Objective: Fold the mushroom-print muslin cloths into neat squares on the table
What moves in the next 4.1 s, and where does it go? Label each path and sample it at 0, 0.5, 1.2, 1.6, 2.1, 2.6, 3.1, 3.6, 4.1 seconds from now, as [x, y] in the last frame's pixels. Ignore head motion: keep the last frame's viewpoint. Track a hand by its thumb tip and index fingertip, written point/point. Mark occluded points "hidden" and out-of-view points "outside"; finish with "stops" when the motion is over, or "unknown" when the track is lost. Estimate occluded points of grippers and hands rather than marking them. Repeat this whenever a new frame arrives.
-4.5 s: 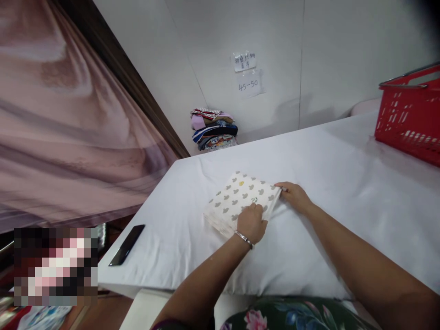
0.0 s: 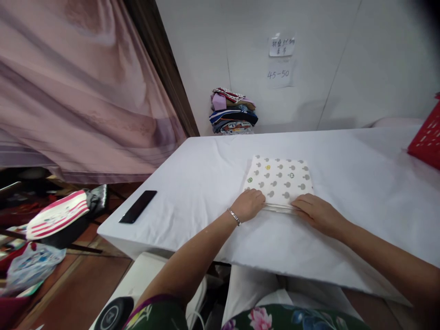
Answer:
left hand: [266, 205]/[262, 204] [262, 202]/[262, 204] [254, 203]/[260, 199] [255, 202]/[259, 196] [255, 201]/[259, 196] [255, 190]/[256, 188] [253, 188]/[253, 185] [254, 183]/[255, 183] [253, 183]/[255, 182]
right hand: [296, 211]/[290, 209] [300, 208]/[294, 209] [305, 208]/[293, 202] [302, 203]/[293, 200] [305, 214]/[294, 207] [303, 189]/[297, 188] [304, 187]/[298, 185] [302, 191]/[295, 190] [304, 197]/[292, 191]

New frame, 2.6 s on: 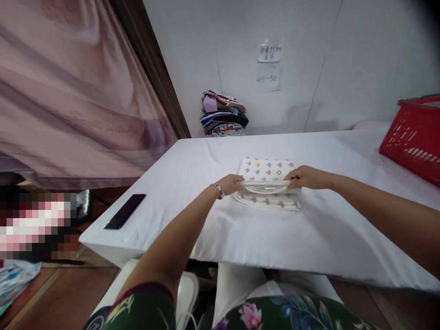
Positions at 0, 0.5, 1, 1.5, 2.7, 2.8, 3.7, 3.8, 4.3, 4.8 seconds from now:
white mushroom-print muslin cloth: [267, 182] [267, 182] [267, 182] [267, 181] [264, 164] [264, 164] [262, 172] stops
left hand: [245, 190]/[246, 188] [243, 188]/[244, 185] [244, 183]/[245, 183] [243, 183]/[245, 182] [252, 107]/[256, 109] [251, 109]/[255, 110] [240, 190]/[244, 189] [240, 192]/[244, 191] [250, 189]/[250, 191] [251, 190]/[250, 190]
right hand: [289, 188]/[284, 186] [290, 186]/[284, 184] [288, 189]/[282, 189] [290, 195]/[279, 190] [285, 113]/[284, 113] [284, 114]/[283, 115] [285, 188]/[277, 190] [286, 190]/[278, 191] [279, 190]/[276, 194] [279, 189]/[279, 196]

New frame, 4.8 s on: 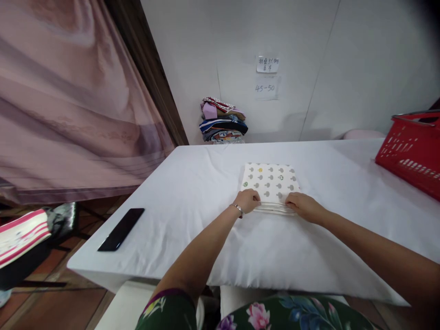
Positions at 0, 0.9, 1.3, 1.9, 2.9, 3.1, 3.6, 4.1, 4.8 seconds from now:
white mushroom-print muslin cloth: [270, 186] [270, 186] [270, 182] [272, 189] [279, 192] [279, 194] [278, 194] [279, 195] [269, 179]
left hand: [259, 203]/[259, 203] [266, 206]/[264, 204] [279, 220]/[279, 199] [271, 190]/[267, 183] [263, 197]/[253, 186] [264, 192]/[253, 181] [261, 180]/[252, 173] [260, 187]/[245, 183] [247, 182]/[241, 179]
right hand: [288, 202]/[288, 209] [289, 212]/[285, 215] [284, 204]/[280, 209] [267, 186]/[266, 177] [301, 191]/[298, 184] [297, 186]/[293, 179] [283, 192]/[282, 183] [294, 187]/[294, 179] [284, 182]/[284, 175]

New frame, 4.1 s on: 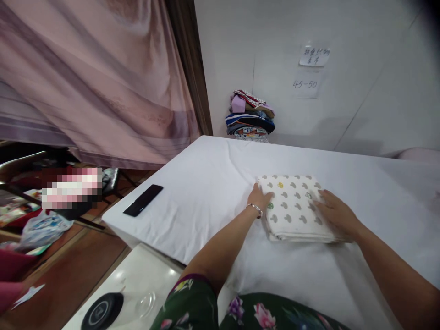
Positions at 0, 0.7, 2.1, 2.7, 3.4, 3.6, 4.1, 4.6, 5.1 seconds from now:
white mushroom-print muslin cloth: [293, 206] [286, 187] [282, 182] [282, 183] stops
left hand: [273, 193]/[259, 184] [260, 184]/[255, 179] [260, 198]/[262, 200] [260, 203]/[262, 202] [259, 200]/[262, 202] [260, 201]/[261, 201] [258, 203]/[260, 202] stops
right hand: [314, 203]/[315, 193] [302, 194]/[304, 186] [269, 201]/[267, 205] [268, 202]/[267, 206] [270, 204]/[266, 206] stops

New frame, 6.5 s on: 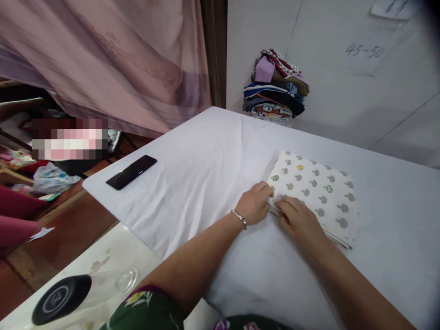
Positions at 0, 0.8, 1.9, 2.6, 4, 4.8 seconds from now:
left hand: [264, 203]/[273, 199] [262, 201]/[271, 201] [263, 201]/[270, 202] [263, 203]/[270, 203] [271, 208]/[273, 209] [282, 209]/[281, 211]
right hand: [284, 213]/[274, 207] [346, 248]/[336, 235] [358, 248]/[354, 240] [351, 251]/[346, 243] [314, 231]/[304, 225] [287, 232]/[276, 215]

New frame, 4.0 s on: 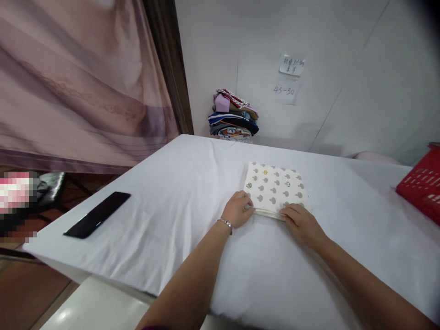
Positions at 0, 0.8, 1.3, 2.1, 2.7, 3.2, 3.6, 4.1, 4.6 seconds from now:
white mushroom-print muslin cloth: [275, 190] [276, 190] [273, 190] [275, 191] [277, 192] [287, 199] [285, 197] stops
left hand: [252, 209]/[254, 209] [260, 207]/[260, 209] [259, 209]/[259, 212] [257, 207]/[258, 212] [253, 200]/[254, 198] [275, 228]/[275, 218] stops
right hand: [286, 216]/[279, 215] [268, 224]/[257, 213] [245, 176]/[246, 168] [277, 175]/[279, 169] [297, 193]/[306, 187] [307, 192]/[307, 182] [263, 200]/[262, 188] [254, 181]/[255, 173] [294, 185]/[296, 178]

